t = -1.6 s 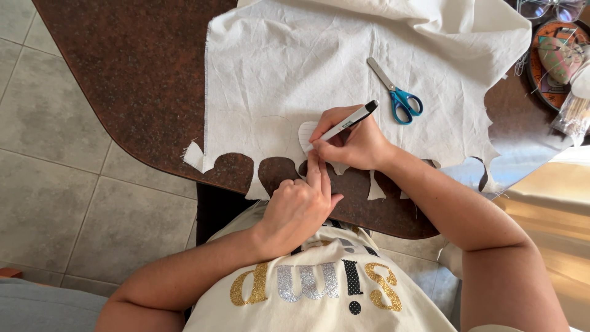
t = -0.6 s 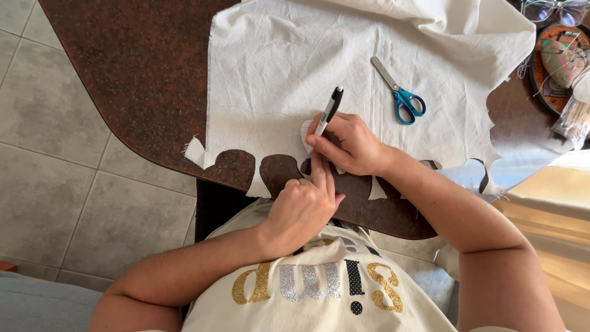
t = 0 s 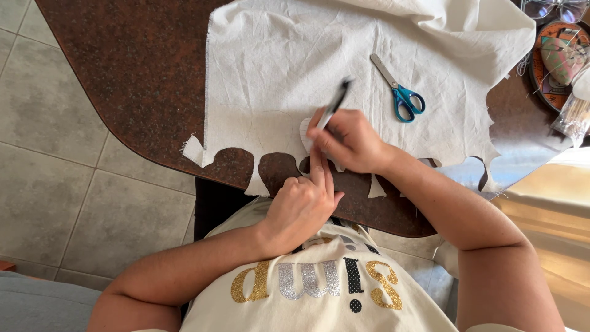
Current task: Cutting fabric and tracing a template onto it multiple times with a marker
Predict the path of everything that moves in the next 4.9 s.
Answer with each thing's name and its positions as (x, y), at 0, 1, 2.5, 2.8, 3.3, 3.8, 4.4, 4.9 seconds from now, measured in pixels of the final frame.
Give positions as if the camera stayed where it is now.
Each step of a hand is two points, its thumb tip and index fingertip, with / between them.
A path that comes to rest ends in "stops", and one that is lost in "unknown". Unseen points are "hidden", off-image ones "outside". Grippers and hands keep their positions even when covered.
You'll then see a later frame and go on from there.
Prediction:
white marker with black end: (331, 108) (341, 103) (363, 95) (356, 98) (360, 97) (381, 127) (380, 126) (382, 134)
left hand: (336, 193)/(323, 160) (340, 193)/(323, 160) (349, 188)/(326, 155) (349, 189)/(326, 156) (348, 187)/(327, 156) (344, 180)/(330, 139) stops
right hand: (310, 134)/(310, 139) (315, 117)/(315, 124) (336, 104)/(331, 104) (330, 108)/(327, 113) (336, 106)/(334, 108) (352, 123)/(351, 116) (353, 121)/(351, 120) (355, 129)/(353, 128)

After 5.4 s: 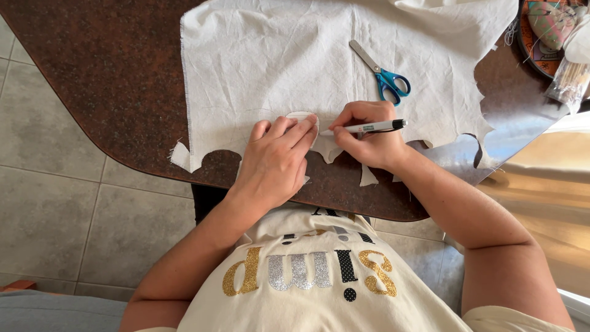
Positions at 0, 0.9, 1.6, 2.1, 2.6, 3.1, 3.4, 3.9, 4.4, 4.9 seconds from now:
white marker with black end: (365, 128) (364, 143) (379, 141) (388, 143) (387, 149) (386, 148) (387, 148) (416, 91) (366, 101) (375, 107)
petal-shaped paper template: (302, 124) (318, 116) (331, 123) (336, 126) (338, 132) (337, 130) (336, 128) stops
left hand: (298, 149)/(317, 129) (251, 125)/(244, 94) (322, 146)/(320, 153) (294, 154)/(312, 153) (315, 180)/(312, 170) (299, 156)/(299, 135) (298, 155)/(298, 133) (350, 168)/(342, 140) (352, 190)/(343, 153) (352, 193)/(341, 155)
right hand: (335, 127)/(336, 129) (331, 136)/(319, 125) (351, 140)/(334, 129) (358, 139)/(341, 131) (358, 147)/(345, 142) (358, 147)/(343, 140) (359, 143)/(344, 137) (386, 97)/(378, 96) (343, 114)/(338, 111) (344, 119)/(339, 115)

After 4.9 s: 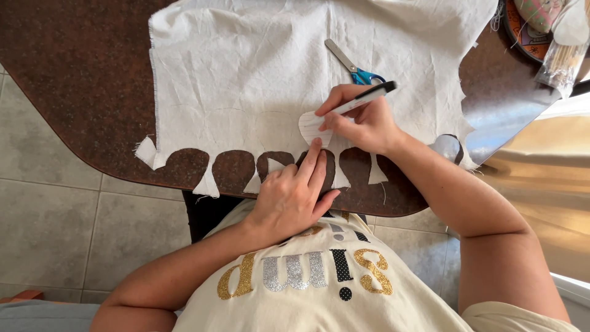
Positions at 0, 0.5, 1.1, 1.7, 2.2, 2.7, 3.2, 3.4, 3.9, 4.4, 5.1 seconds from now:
white marker with black end: (355, 103) (344, 112) (346, 114) (346, 108) (348, 105) (343, 105) (350, 97) (346, 99) (355, 95) (368, 94) (378, 108)
left hand: (336, 192)/(323, 154) (331, 191)/(326, 157) (330, 189)/(325, 156) (330, 189)/(325, 156) (332, 189)/(325, 157) (338, 169)/(316, 138) (341, 170)/(317, 139) (342, 170)/(318, 139) (347, 174)/(321, 133) (353, 175)/(323, 138) (348, 172)/(328, 129)
right hand: (324, 117)/(319, 114) (320, 126)/(318, 123) (322, 130)/(319, 130) (318, 124)/(317, 121) (318, 117)/(318, 115) (318, 114)/(316, 110) (324, 105)/(321, 101) (323, 107)/(321, 101) (334, 101)/(331, 99) (348, 101)/(343, 100) (352, 111)/(351, 107)

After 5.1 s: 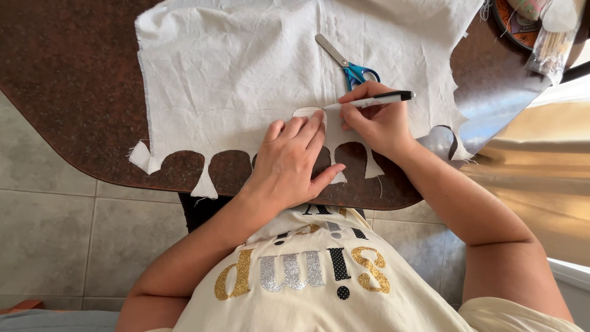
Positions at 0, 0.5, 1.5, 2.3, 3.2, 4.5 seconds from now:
white marker with black end: (371, 101) (373, 107) (380, 115) (371, 144) (359, 141) (350, 94)
petal-shaped paper template: (310, 121) (310, 121) (310, 121) (334, 123) (322, 120) (316, 119)
white fabric sheet: (301, 68) (301, 68) (301, 68) (284, 68) (278, 64) (272, 64)
left hand: (344, 167)/(322, 125) (341, 164)/(322, 126) (303, 146)/(325, 129) (208, 121)/(191, 70) (194, 116)/(181, 67) (338, 181)/(325, 145)
right hand: (345, 106)/(344, 102) (346, 112)/(346, 111) (345, 124)/(343, 120) (358, 142)/(334, 130) (343, 142)/(327, 130) (321, 109)/(314, 102)

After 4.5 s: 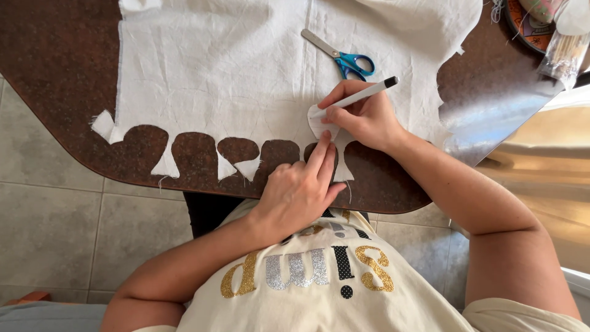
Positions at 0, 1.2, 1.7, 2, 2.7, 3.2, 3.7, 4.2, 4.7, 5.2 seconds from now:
white marker with black end: (357, 97) (352, 103) (355, 97) (355, 95) (361, 89) (361, 90) (369, 89) (373, 87) (392, 97) (384, 105)
left hand: (343, 184)/(331, 147) (355, 193)/(334, 145) (355, 192)/(334, 145) (355, 193)/(334, 145) (362, 187)/(330, 148) (353, 176)/(331, 139) (357, 175)/(330, 131) (355, 161)/(329, 136) (331, 136)/(327, 134) (334, 132)/(321, 132)
right hand: (327, 111)/(321, 104) (325, 116)/(324, 115) (323, 113)/(322, 110) (324, 106)/(323, 101) (333, 96)/(332, 92) (334, 97)/(334, 93) (342, 95)/(340, 94) (349, 94)/(345, 94) (356, 102)/(356, 94) (355, 105)/(354, 100)

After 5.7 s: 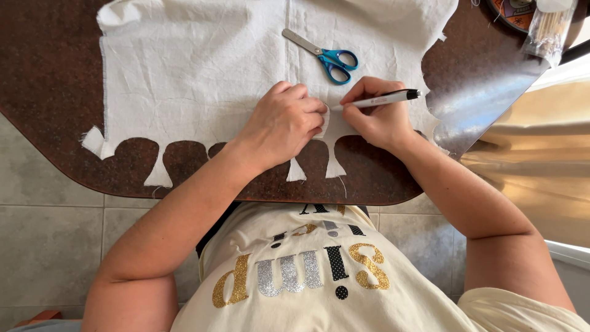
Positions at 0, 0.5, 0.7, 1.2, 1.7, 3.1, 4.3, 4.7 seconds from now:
white marker with black end: (376, 101) (374, 110) (373, 115) (389, 106) (391, 130) (474, 154) (396, 135) (362, 130)
petal-shaped paper template: (322, 122) (322, 122) (322, 122) (322, 122) (340, 108) (341, 97) (341, 97) (332, 105)
left hand: (323, 127)/(312, 128) (324, 130)/(314, 130) (324, 130)/(313, 129) (319, 130)/(316, 129) (247, 128)/(232, 77) (398, 170)/(379, 130) (309, 139)/(332, 60) (321, 116)/(333, 82)
right hand: (346, 106)/(345, 104) (343, 118)/(341, 117) (341, 123)/(341, 122) (349, 113)/(345, 111) (367, 121)/(350, 116) (441, 141)/(452, 125) (365, 148)/(375, 105) (363, 121)/(334, 107)

